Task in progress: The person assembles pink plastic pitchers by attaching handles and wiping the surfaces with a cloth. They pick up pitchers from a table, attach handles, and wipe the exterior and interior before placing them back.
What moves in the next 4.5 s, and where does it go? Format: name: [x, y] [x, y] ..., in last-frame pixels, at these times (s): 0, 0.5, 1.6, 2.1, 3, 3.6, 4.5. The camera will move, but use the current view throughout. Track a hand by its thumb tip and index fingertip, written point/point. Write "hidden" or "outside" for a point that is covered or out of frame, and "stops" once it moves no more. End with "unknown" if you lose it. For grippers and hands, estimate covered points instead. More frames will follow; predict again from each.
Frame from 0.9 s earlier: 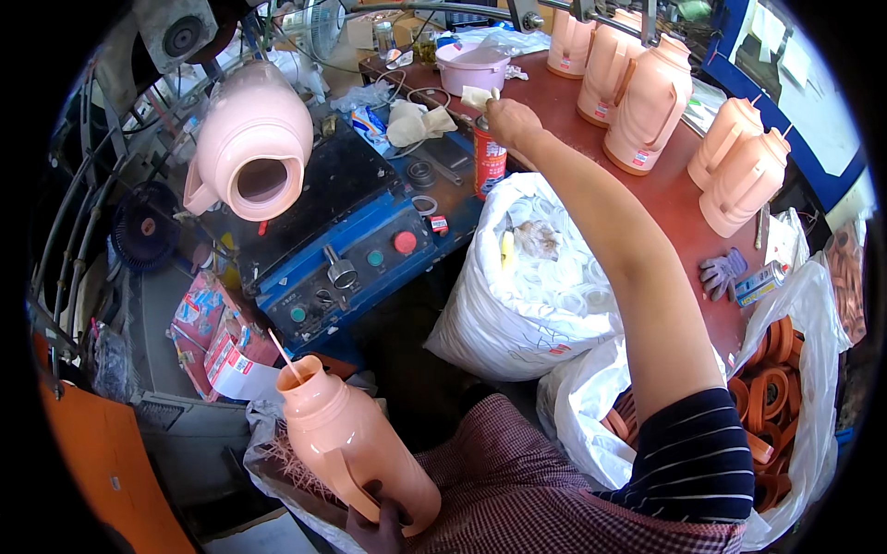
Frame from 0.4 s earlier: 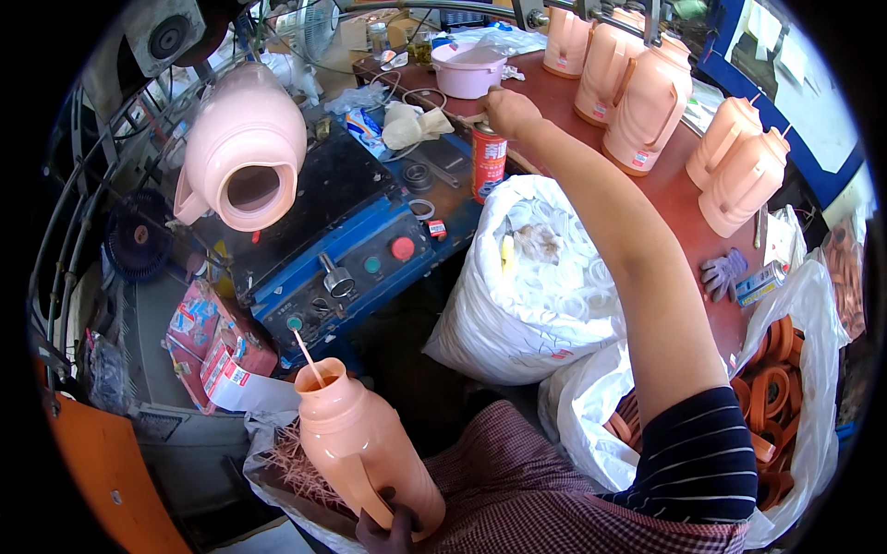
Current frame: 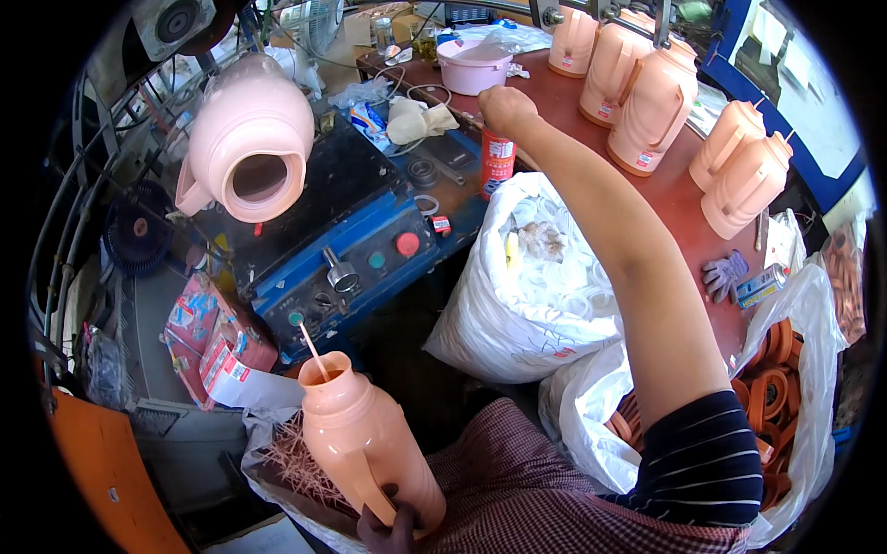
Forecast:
pink plastic pitcher: [369, 445] [376, 446] [361, 466] [373, 476] [378, 480] [320, 488] [401, 496]
stained beige wiping cloth: hidden hidden [350, 485] [319, 444] [323, 424] [471, 366] [356, 512]
left hand: [403, 506]/[386, 486] [417, 510]/[402, 489] [428, 510]/[409, 498] [428, 521]/[411, 505] [429, 522]/[409, 505] [331, 529]/[316, 517] [347, 521]/[347, 504]
right hand: [484, 114]/[491, 108] [495, 112]/[493, 104] [393, 503]/[377, 501] [364, 456]/[350, 447] [368, 446]/[356, 437] [499, 380]/[483, 377] [401, 529]/[379, 531]

